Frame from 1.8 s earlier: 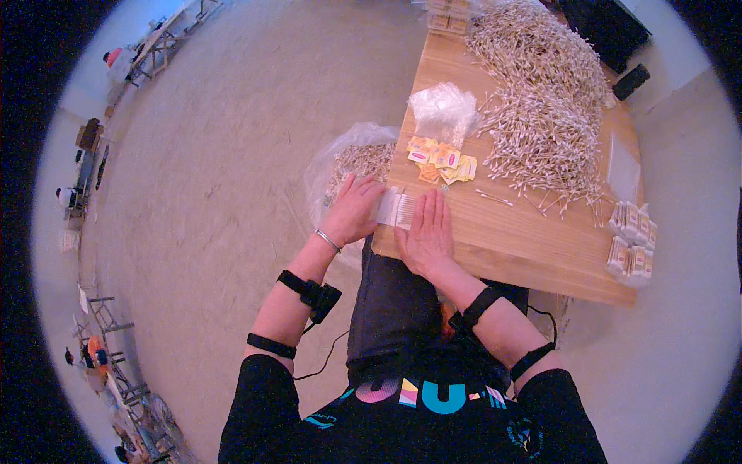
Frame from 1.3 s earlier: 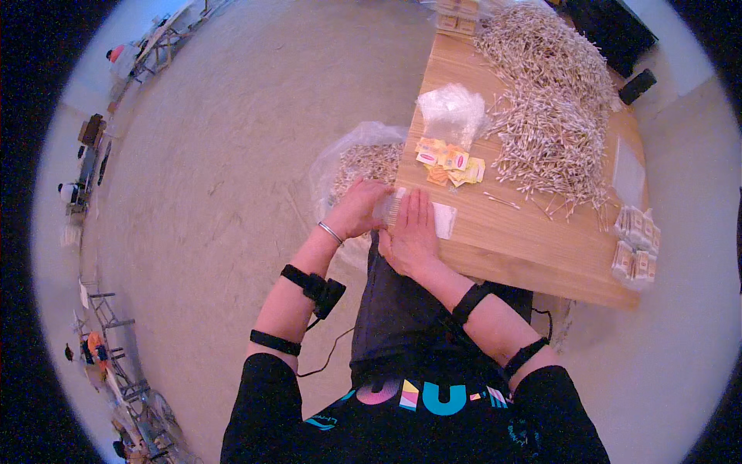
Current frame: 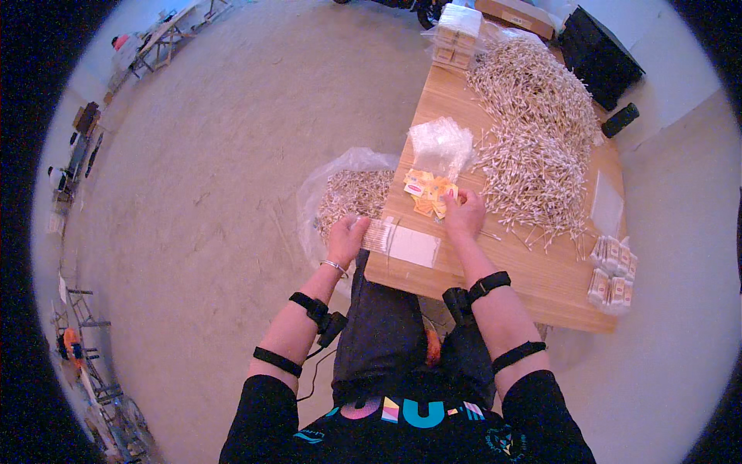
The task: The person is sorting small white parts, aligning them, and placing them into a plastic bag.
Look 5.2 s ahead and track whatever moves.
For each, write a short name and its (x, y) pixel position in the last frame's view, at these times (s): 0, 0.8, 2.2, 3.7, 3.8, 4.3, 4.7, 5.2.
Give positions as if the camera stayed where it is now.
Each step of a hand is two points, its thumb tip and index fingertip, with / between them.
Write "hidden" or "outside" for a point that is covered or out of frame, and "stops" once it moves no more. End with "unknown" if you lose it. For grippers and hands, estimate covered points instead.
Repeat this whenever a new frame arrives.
yellow paper label: (450, 193) (391, 234) (369, 233) stops
left hand: (365, 220)/(362, 229) (368, 217)/(361, 224) (454, 263)/(464, 240) (487, 252)/(498, 243) (486, 255)/(497, 246) (479, 257)/(485, 246) (484, 249)/(490, 240) (479, 262)/(486, 256)
right hand: (447, 194)/(457, 196) (396, 232)/(399, 240) (496, 254)/(505, 243) (512, 254)/(518, 249) (513, 254)/(518, 250) (509, 252)/(514, 245) (515, 251)/(523, 244) (518, 257)/(525, 253)

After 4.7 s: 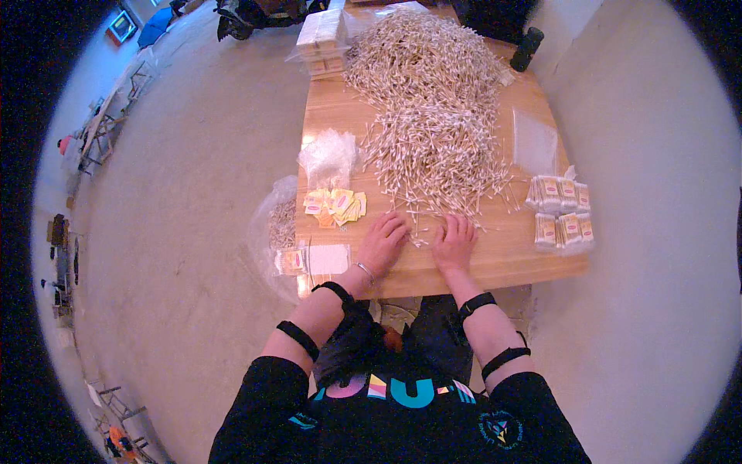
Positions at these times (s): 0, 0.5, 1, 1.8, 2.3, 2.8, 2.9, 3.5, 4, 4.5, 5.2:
bunch of cotton swabs: (415, 240) (417, 248) (412, 243) (407, 236) (405, 240) (405, 238) (405, 237) (388, 239) (391, 244) (402, 244) (385, 236)
left hand: (406, 238)/(408, 228) (406, 252)/(410, 244) (395, 214)/(390, 209) (401, 247)/(403, 235) (401, 251)/(399, 229) (397, 250)/(397, 226) (395, 248)/(397, 225) (372, 234)/(371, 212) (372, 233)/(372, 212) (394, 250)/(392, 231) (369, 233)/(372, 216)
right hand: (442, 228)/(448, 218) (447, 232)/(453, 226) (450, 228)/(455, 226) (415, 218)/(421, 215) (414, 228)/(411, 225) (410, 237)/(417, 211) (405, 235)/(411, 208) (387, 255)/(395, 218) (403, 261)/(399, 242) (419, 228)/(416, 221) (384, 256)/(395, 218)

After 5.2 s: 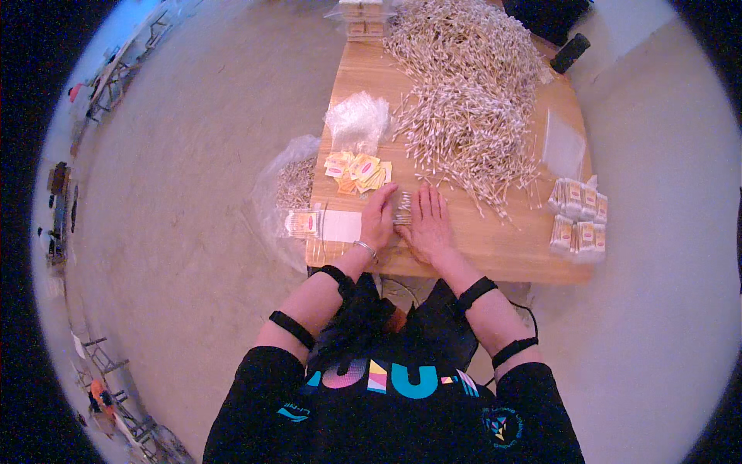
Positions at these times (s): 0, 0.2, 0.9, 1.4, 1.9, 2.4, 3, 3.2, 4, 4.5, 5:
left hand: (388, 203)/(394, 187) (387, 202)/(395, 187) (387, 202)/(394, 188) (389, 202)/(395, 187) (391, 202)/(397, 189) (410, 218)/(404, 182) (399, 207)/(395, 182) (396, 206)/(393, 182) (391, 199)/(396, 185) (388, 196)/(398, 186) (385, 194)/(393, 184)
right hand: (399, 229)/(416, 192) (398, 244)/(411, 208) (420, 217)/(423, 210) (422, 218)/(421, 214) (417, 221)/(424, 204) (423, 219)/(431, 202) (420, 219)/(425, 202) (420, 216)/(425, 199) (407, 213)/(421, 187) (396, 247)/(414, 205) unknown

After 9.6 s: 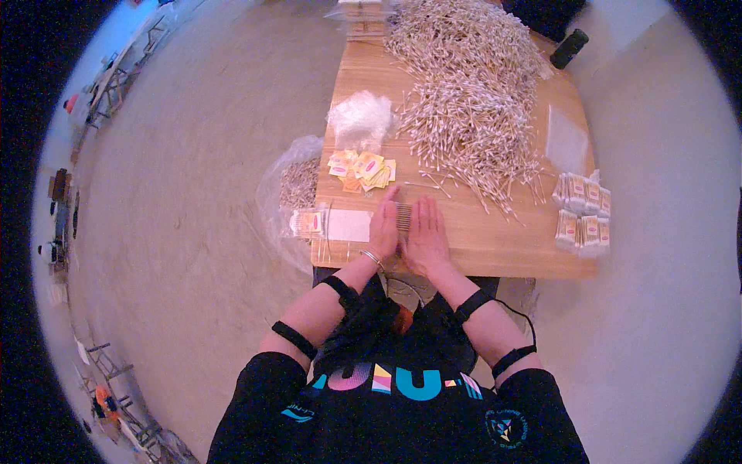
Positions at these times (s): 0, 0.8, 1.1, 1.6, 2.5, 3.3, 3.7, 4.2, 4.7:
bunch of cotton swabs: (406, 217) (401, 218) (399, 216) (400, 216) (399, 215) (400, 217) (401, 217) (403, 223) (360, 222)
left hand: (390, 200)/(395, 188) (387, 210)/(392, 199) (396, 257)/(397, 231) (406, 258)/(401, 226) (410, 252)/(400, 218) (407, 239)/(399, 210) (401, 237)/(398, 212) (396, 233)/(394, 212) (349, 216)/(350, 192)
right hand: (400, 236)/(418, 203) (395, 244)/(412, 205) (395, 245)/(412, 204) (397, 243)/(413, 203) (399, 243)/(413, 203) (400, 240)/(413, 202) (397, 241)/(413, 202) (396, 247)/(412, 207) (357, 242)/(371, 205)

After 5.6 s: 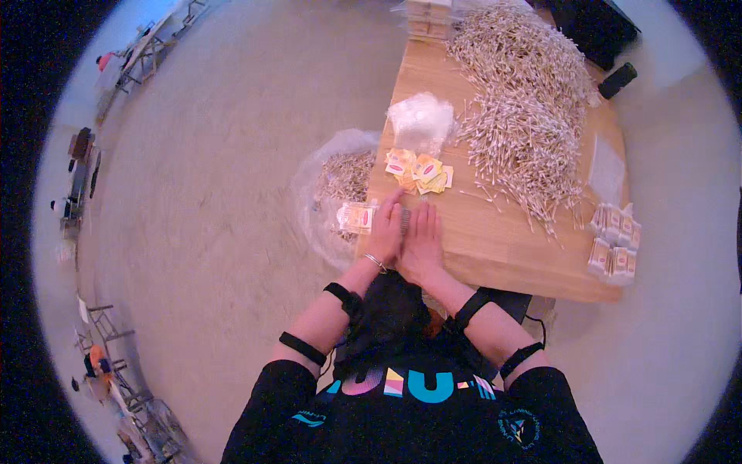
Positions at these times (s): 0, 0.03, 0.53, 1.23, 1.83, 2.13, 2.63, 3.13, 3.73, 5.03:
bunch of cotton swabs: (406, 223) (408, 221) (396, 218) (379, 214) (380, 211) (387, 210) (384, 212) (380, 212) hidden hidden
small clear plastic bag: (356, 217) (356, 217) (368, 212) (367, 213) (369, 212) (371, 211) (371, 212) (370, 212) (364, 211) (371, 214)
left hand: (400, 205)/(401, 189) (401, 205)/(401, 189) (353, 199)/(345, 180) (354, 197)/(356, 186) (352, 193)/(365, 187) (362, 200)/(365, 188) (358, 197)/(364, 187) (357, 199)/(367, 191) (354, 196)/(365, 188) (358, 194)/(358, 200)

